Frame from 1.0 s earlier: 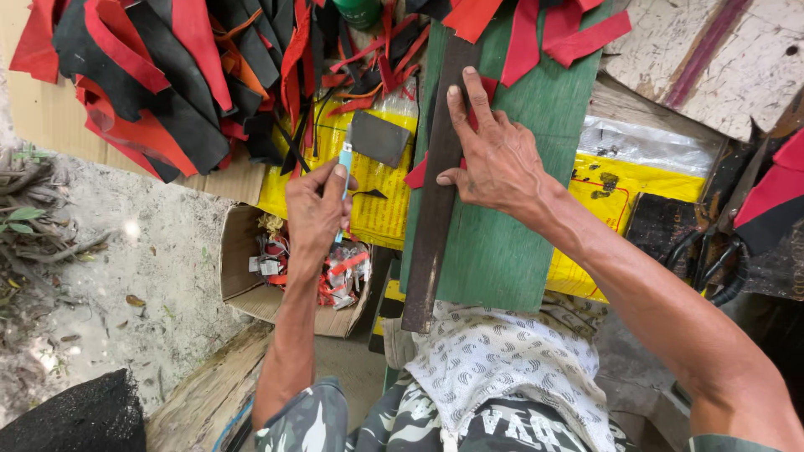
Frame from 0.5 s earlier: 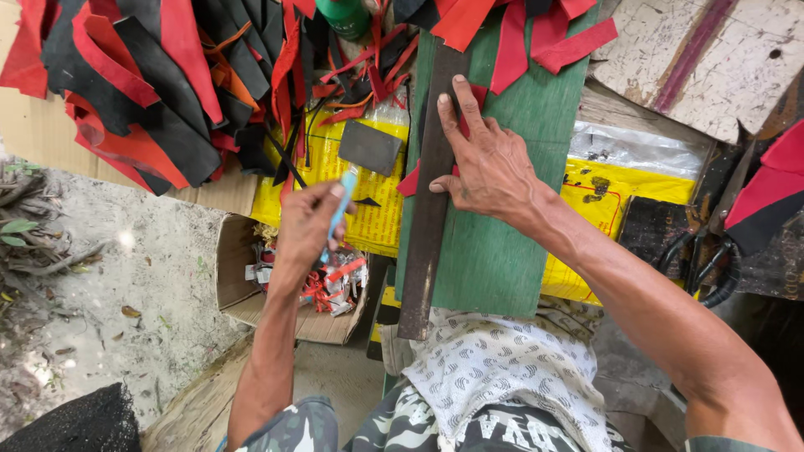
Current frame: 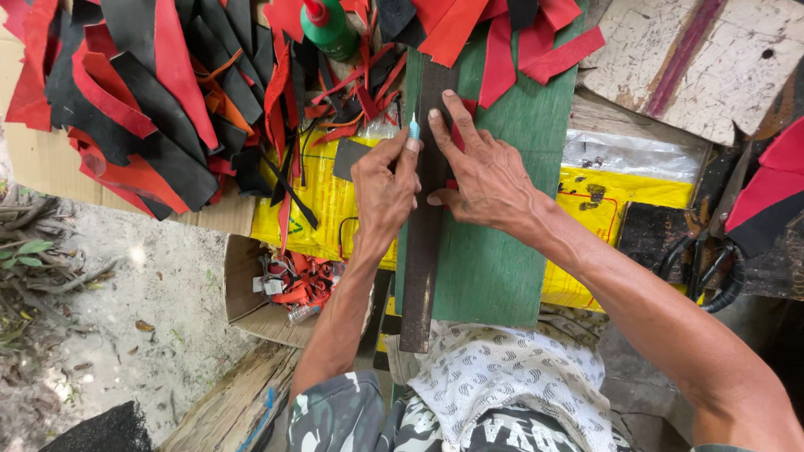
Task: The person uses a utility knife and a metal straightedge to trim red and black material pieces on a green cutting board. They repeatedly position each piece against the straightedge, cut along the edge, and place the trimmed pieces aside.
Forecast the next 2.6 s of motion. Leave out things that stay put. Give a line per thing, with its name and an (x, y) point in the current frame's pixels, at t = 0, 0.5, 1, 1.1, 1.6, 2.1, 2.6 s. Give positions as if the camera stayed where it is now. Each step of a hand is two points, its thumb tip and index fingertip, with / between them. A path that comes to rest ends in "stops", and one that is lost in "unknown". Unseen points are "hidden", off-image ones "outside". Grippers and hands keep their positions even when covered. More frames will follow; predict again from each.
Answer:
light blue utility knife: (412, 146) (415, 137) (414, 141) (415, 141) (412, 175) (410, 201) (406, 247)
left hand: (416, 140)/(418, 125) (417, 132)/(418, 118) (413, 140)/(416, 131) (411, 141)/(415, 139) (411, 179)/(412, 174) (407, 210)/(410, 197) (403, 262)/(402, 243)

